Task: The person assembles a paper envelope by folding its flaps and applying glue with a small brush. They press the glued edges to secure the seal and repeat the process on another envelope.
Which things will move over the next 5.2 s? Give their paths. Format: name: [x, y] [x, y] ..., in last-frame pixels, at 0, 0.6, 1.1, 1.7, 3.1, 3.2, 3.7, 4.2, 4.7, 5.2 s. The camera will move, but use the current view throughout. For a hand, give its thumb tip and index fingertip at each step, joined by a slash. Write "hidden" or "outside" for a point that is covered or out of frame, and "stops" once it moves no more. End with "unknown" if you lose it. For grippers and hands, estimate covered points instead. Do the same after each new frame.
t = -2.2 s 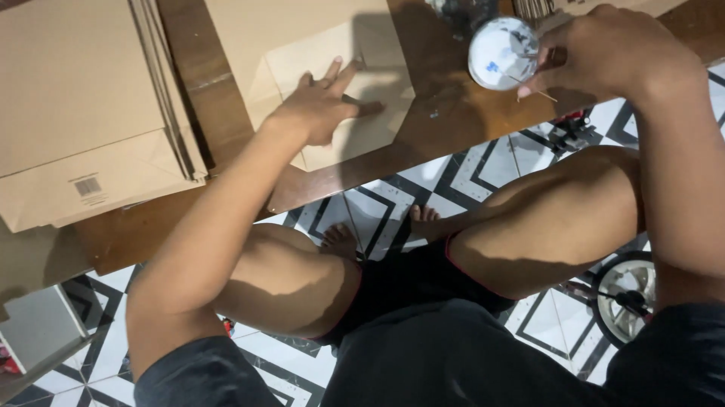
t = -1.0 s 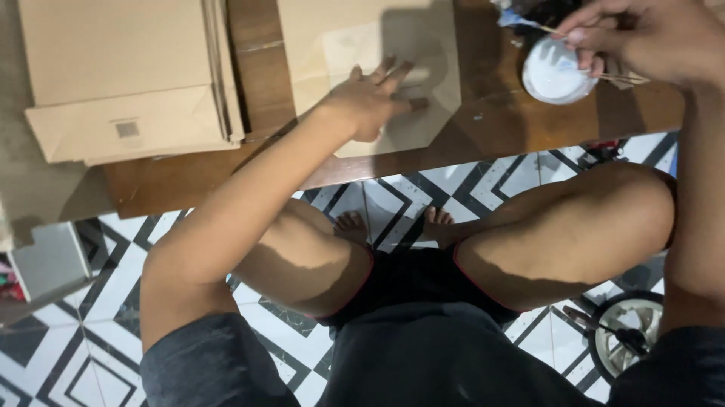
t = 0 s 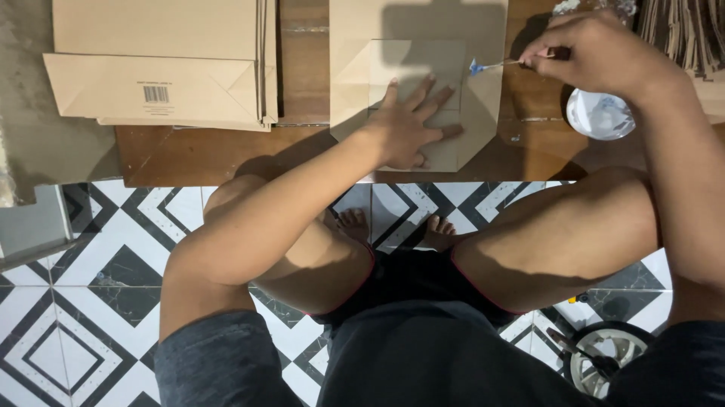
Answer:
small blue-tipped glue brush: [512, 62] [520, 32] [409, 75] [414, 65] [413, 55] [408, 65] [407, 63] [404, 68] stops
left hand: [421, 163]/[460, 126] [429, 166]/[463, 118] [450, 161]/[467, 112] [455, 161]/[476, 116] [459, 158]/[483, 108] stops
right hand: [544, 62]/[533, 55] [549, 39]/[542, 24] [435, 82]/[424, 75] [438, 69]/[426, 64] [436, 61]/[425, 55] [433, 73]/[419, 65] [435, 67]/[425, 65] [436, 66]/[422, 63] [433, 72]/[418, 67] [437, 75]/[417, 66]

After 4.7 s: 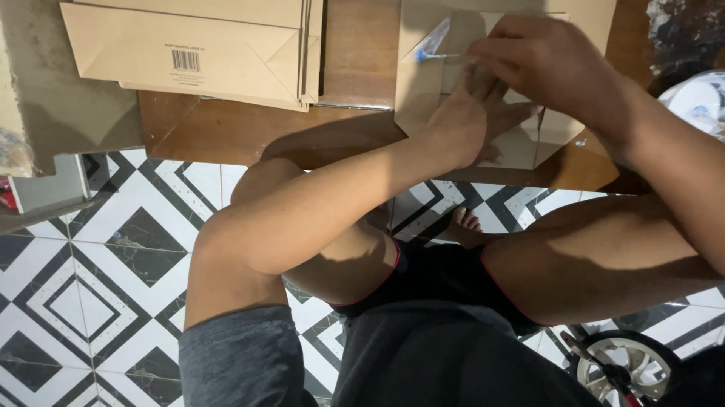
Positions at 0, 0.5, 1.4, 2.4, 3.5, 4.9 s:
small blue-tipped glue brush: [458, 55] [456, 56] [438, 61] [477, 45] [474, 65] [458, 61]
left hand: [497, 156]/[533, 101] [494, 156]/[529, 102] [492, 153]/[506, 111] [495, 162]/[533, 107] [494, 161]/[530, 109] [494, 157]/[487, 113]
right hand: [490, 58]/[473, 50] [494, 62]/[473, 49] [476, 76]/[469, 67] [505, 54]/[498, 42] [499, 66]/[489, 54] [479, 74]/[481, 66]

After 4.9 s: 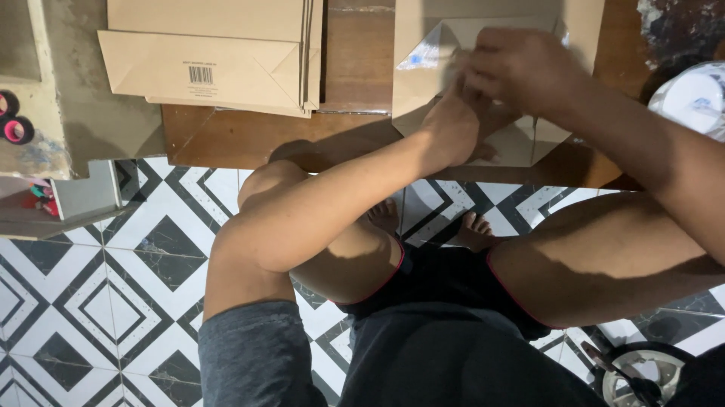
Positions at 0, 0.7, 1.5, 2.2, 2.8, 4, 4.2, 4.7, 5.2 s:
small blue-tipped glue brush: [451, 60] [446, 55] [466, 59] [560, 57] [536, 68] [537, 66] [539, 71] [539, 78] [535, 80]
brown paper bag with folded flaps: [494, 62] [494, 62] [494, 62] [494, 62] [459, 83] [444, 85] stops
left hand: [493, 154]/[486, 111] [490, 153]/[511, 107] [496, 154]/[521, 103] [445, 108]/[470, 94] [471, 56]/[493, 39] [473, 56]/[481, 44] [472, 58]/[481, 49] [470, 56]/[479, 53] [472, 58]/[479, 58]
right hand: [471, 71]/[473, 64] [471, 69]/[463, 58] [492, 62]/[488, 56] [600, 61]/[596, 49] [574, 72]/[557, 56] [578, 74]/[575, 60] [574, 79]/[573, 70] [571, 79]/[564, 67] [559, 77]/[563, 70]

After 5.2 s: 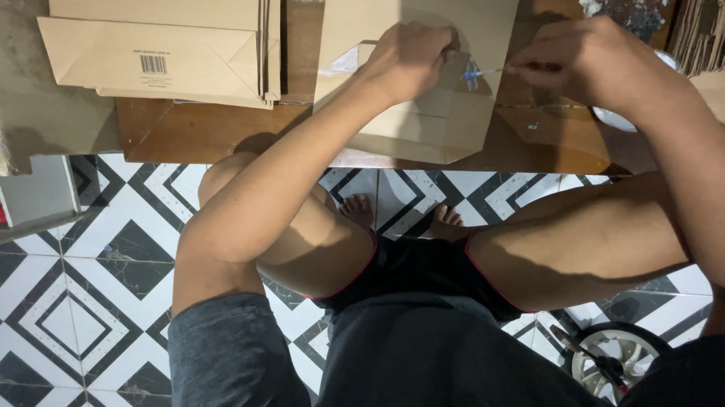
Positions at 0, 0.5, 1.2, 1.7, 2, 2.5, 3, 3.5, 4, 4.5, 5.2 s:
small blue-tipped glue brush: [505, 70] [503, 68] [504, 81] [513, 86] [514, 75] [519, 86] [515, 72] [512, 64] [512, 70] [508, 64] [507, 52]
right hand: [528, 67]/[530, 59] [525, 70]/[522, 64] [524, 81]/[513, 70] [547, 90]/[547, 73] [543, 75]/[536, 64] [546, 87]/[543, 75] [540, 71]/[536, 62] [538, 65]/[536, 56] [532, 66]/[533, 59] [530, 60]/[530, 54] [531, 54]/[530, 45]

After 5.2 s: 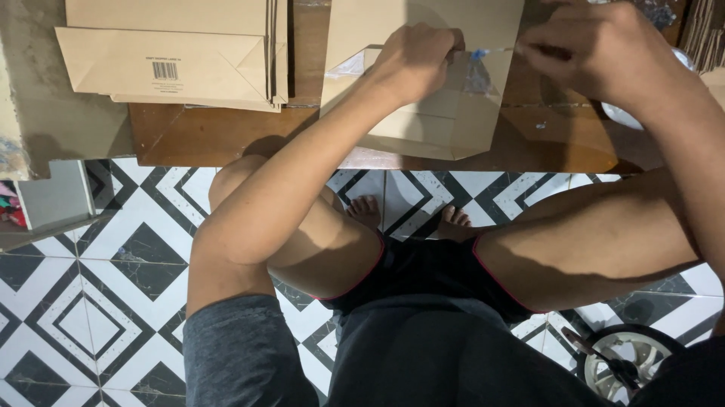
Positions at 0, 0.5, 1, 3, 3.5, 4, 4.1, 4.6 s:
small blue-tipped glue brush: [512, 50] [519, 77] [530, 86] hidden [658, 58] [522, 84] stops
brown paper bag with folded flaps: [419, 69] [417, 66] [421, 66] [429, 57] [425, 62] [419, 70] stops
left hand: [442, 54]/[455, 49] [445, 47]/[454, 45] [450, 47]/[458, 44] [447, 60]/[453, 64] [449, 56]/[459, 57] [446, 73]/[461, 50] [443, 79]/[466, 40] [434, 95]/[476, 31]
right hand: [536, 51]/[536, 42] [536, 80]/[536, 69] [553, 91]/[546, 82] unknown

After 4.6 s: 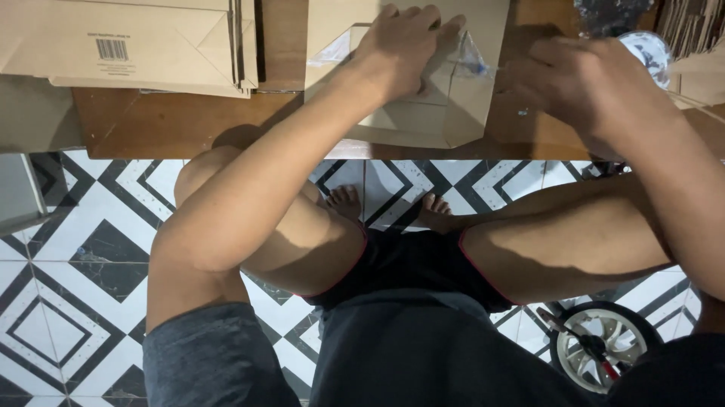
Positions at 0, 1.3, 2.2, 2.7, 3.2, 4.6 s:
small blue-tipped glue brush: [507, 69] [504, 74] [503, 56] [583, 49] [635, 64] [646, 103]
brown paper bag with folded flaps: [403, 59] [404, 59] [407, 59] [400, 54] [403, 47] [425, 42]
left hand: [415, 82]/[458, 13] [418, 82]/[459, 12] [417, 72]/[463, 11] [421, 44]/[464, 1] [428, 64]/[443, 44] [431, 121]/[441, 63]
right hand: [522, 88]/[516, 71] [519, 81]/[511, 68] [520, 55]/[524, 58] [610, 62]/[608, 42] [656, 63]/[657, 56] [475, 100]/[476, 44]

